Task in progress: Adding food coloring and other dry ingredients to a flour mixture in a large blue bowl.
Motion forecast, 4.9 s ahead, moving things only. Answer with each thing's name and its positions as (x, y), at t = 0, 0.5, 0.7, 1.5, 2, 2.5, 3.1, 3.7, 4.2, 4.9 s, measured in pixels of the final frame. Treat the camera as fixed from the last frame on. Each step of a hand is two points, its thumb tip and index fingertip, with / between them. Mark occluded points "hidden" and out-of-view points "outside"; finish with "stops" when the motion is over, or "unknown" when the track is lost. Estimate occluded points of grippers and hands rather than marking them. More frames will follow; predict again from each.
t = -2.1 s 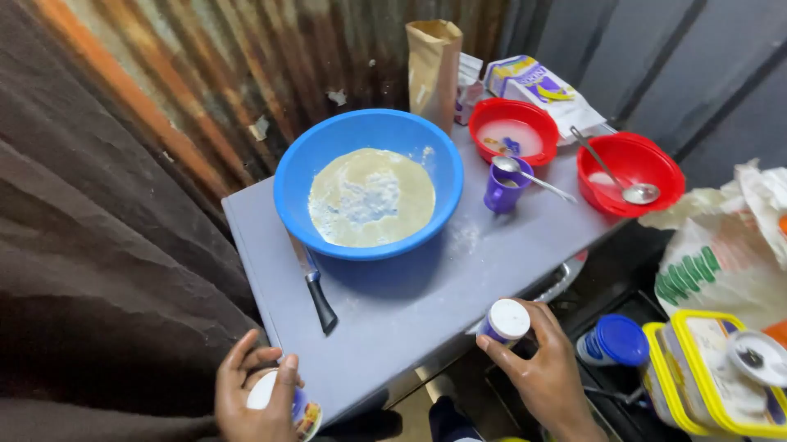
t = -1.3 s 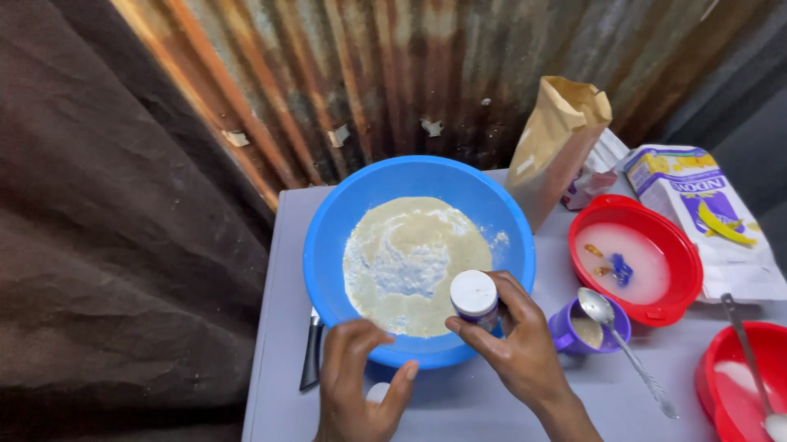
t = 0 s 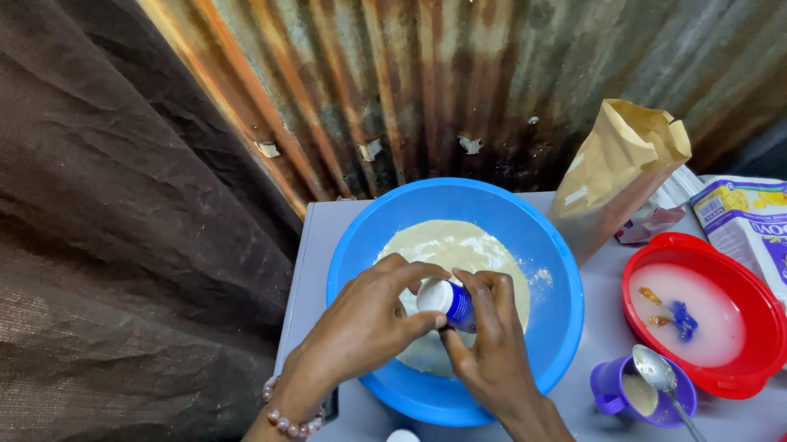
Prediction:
small blue and white jar: (457, 306) (468, 304) (484, 296) (486, 300) (481, 293) stops
white jar lid: (433, 298) (421, 297) (422, 307) (420, 318) (440, 315) stops
left hand: (444, 316)/(450, 276) (426, 294)/(431, 265) (424, 325)/(421, 285) (438, 336)/(430, 292) (458, 332)/(442, 287) (459, 339)/(442, 291) stops
right hand: (446, 325)/(452, 271) (452, 321)/(459, 278) (468, 314)/(474, 268) (481, 322)/(475, 271) (494, 316)/(466, 267) (483, 315)/(464, 264) (479, 319)/(461, 269) (486, 320)/(451, 274) (493, 321)/(449, 280) (474, 318)/(460, 266)

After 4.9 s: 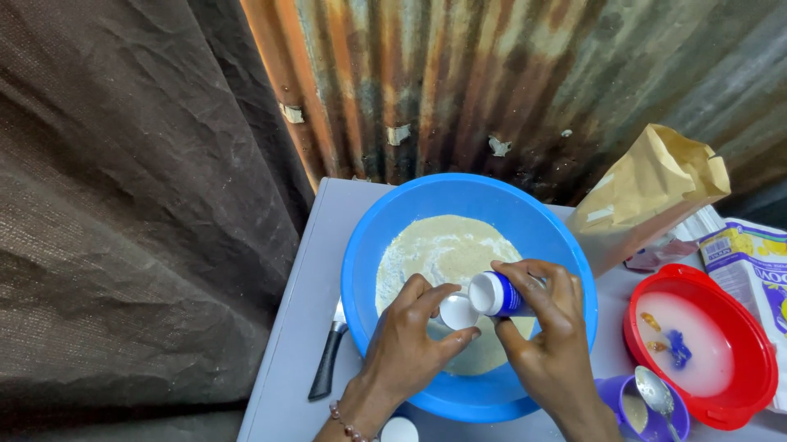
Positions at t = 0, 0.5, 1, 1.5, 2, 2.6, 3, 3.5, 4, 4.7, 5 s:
small blue and white jar: (505, 295) (507, 296) (507, 300) (515, 298) (525, 303) (511, 301) (513, 302) (539, 308) (539, 307) (538, 308) (532, 316)
white jar lid: (459, 311) (459, 311) (459, 311) (459, 310) (459, 307) (460, 309) (460, 308) (453, 291) (467, 228) (443, 259) (504, 297)
left hand: (474, 334)/(463, 285) (475, 333)/(463, 286) (474, 333)/(460, 284) (474, 333)/(461, 285) (470, 329)/(459, 279) (471, 331)/(458, 281) (471, 330)/(459, 282) (464, 313)/(457, 262) (445, 240)/(468, 204) (452, 286)/(443, 237) (515, 326)/(517, 270)
right hand: (498, 316)/(495, 262) (497, 318)/(495, 264) (513, 326)/(491, 273) (495, 314)/(506, 264) (502, 318)/(520, 272) (500, 321)/(507, 271) (499, 323)/(510, 272) (515, 318)/(547, 283) (517, 316)/(550, 284) (516, 317)/(548, 284) (513, 331)/(531, 283)

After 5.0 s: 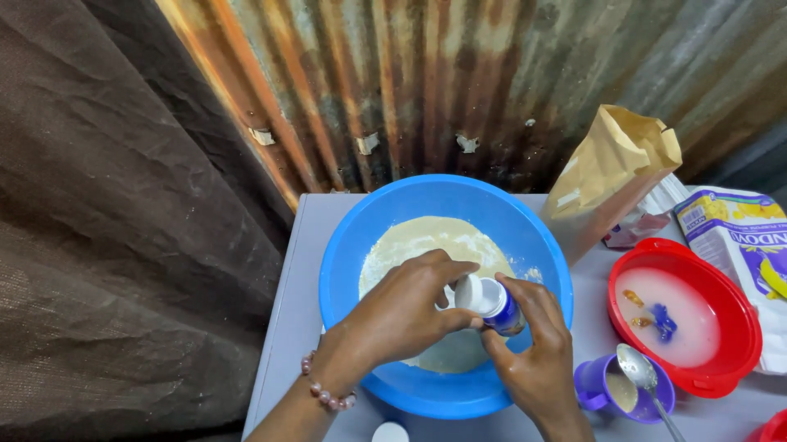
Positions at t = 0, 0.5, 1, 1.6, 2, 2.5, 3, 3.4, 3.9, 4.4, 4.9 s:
small blue and white jar: (502, 308) (505, 322) (497, 331) (500, 325) (501, 320) (505, 318) (508, 320) (496, 320) (500, 334) (491, 339) (432, 280)
white jar lid: (469, 293) (492, 304) (497, 316) (498, 308) (491, 304) (505, 297) (508, 301) (497, 302) (494, 312) (489, 324) (419, 268)
left hand: (479, 321)/(480, 266) (495, 323)/(511, 272) (497, 332)/(525, 292) (487, 329)/(531, 296) (488, 331)/(524, 266) (487, 322)/(521, 264) (486, 319)/(513, 272) (523, 314)/(486, 290) (509, 310)/(481, 297) (513, 339)/(481, 306) (457, 288)/(417, 257)
right hand: (485, 325)/(496, 277) (491, 332)/(499, 285) (481, 345)/(495, 288) (488, 333)/(505, 288) (490, 332)/(500, 293) (495, 333)/(512, 287) (494, 336)/(512, 289) (498, 331)/(512, 295) (489, 351)/(498, 301) (494, 357)/(496, 310) (491, 352)/(497, 286)

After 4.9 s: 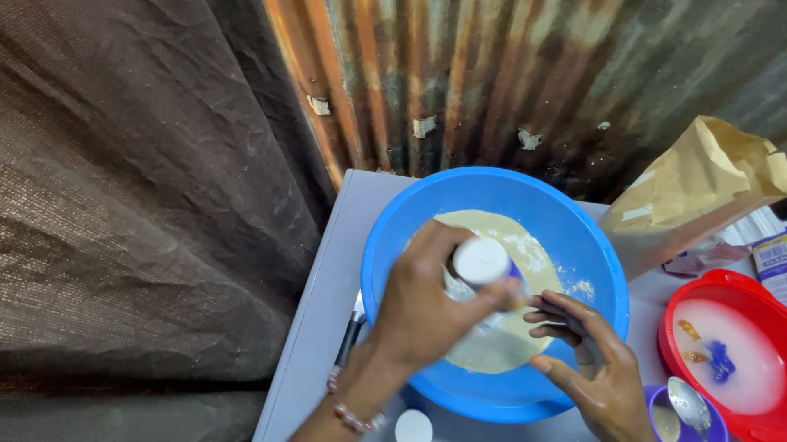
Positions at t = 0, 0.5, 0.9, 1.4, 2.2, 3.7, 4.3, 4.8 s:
small blue and white jar: (492, 275) (348, 238) (355, 236) stops
small blue and white jar: (413, 427) (413, 427) (413, 427) (414, 438) (496, 319) (523, 289) (521, 285) (517, 283)
white jar lid: (481, 260) (346, 223) (354, 227) stops
white jar lid: (413, 427) (413, 427) (413, 427) (395, 427) hidden (469, 301) stops
left hand: (518, 288)/(477, 249) (361, 231)/(345, 217) (343, 310)/(350, 309) outside/(419, 405) (490, 277)/(437, 309) (486, 330)/(478, 276) stops
right hand: (534, 359)/(549, 292) (537, 339)/(541, 308) (551, 335)/(551, 311) (543, 338)/(543, 318) (484, 344)/(503, 299) (543, 312)/(512, 262) (540, 314)/(508, 260) (540, 312)/(505, 257)

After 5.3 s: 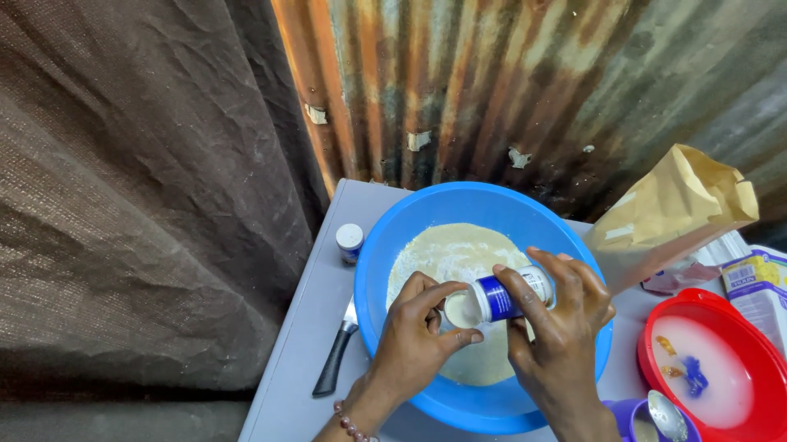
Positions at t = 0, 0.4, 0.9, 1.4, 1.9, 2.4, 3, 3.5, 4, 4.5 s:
small blue and white jar: (512, 293) (513, 291) (513, 292) (513, 291) (512, 290) (517, 295) (533, 304) (556, 313) (559, 313) (537, 319)
white jar lid: (464, 308) (461, 307) (460, 307) (461, 307) (462, 307) (462, 307) (460, 304) (490, 246) (496, 271) (501, 295)
left hand: (481, 336)/(467, 282) (480, 335)/(468, 283) (481, 333)/(468, 282) (480, 333)/(468, 283) (482, 333)/(469, 284) (483, 332)/(468, 283) (478, 327)/(468, 277) (509, 270)/(502, 221) (427, 251)/(460, 246) (504, 320)/(519, 268)
right hand: (529, 325)/(500, 270) (529, 321)/(506, 266) (526, 319)/(507, 265) (524, 315)/(509, 265) (517, 311)/(515, 265) (514, 315)/(522, 267) (515, 318)/(540, 282) (533, 323)/(566, 294) (536, 323)/(572, 296) (519, 335)/(542, 293)

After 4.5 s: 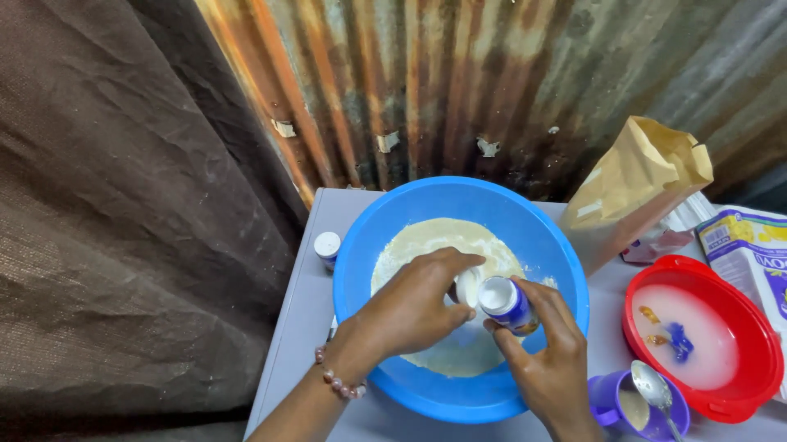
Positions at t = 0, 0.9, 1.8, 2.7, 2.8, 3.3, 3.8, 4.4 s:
small blue and white jar: (508, 306) (512, 325) (525, 320) (516, 319) (516, 321) (523, 321) (523, 313) (529, 397)
white jar lid: (469, 286) (498, 305) (530, 302) (519, 299) (518, 303) (520, 300) (520, 295) (529, 381)
left hand: (473, 311)/(484, 257) (514, 323)/(521, 278) (534, 326)/(552, 288) (539, 318)/(516, 264) (537, 322)/(508, 265) (501, 311)/(485, 255) (333, 266)/(330, 226) unknown
right hand: (492, 323)/(510, 280) (497, 334)/(501, 295) (508, 326)/(512, 300) (515, 331)/(513, 306) (509, 330)/(508, 301) (499, 334)/(519, 290) (498, 322)/(529, 288) (495, 391)/(547, 365)

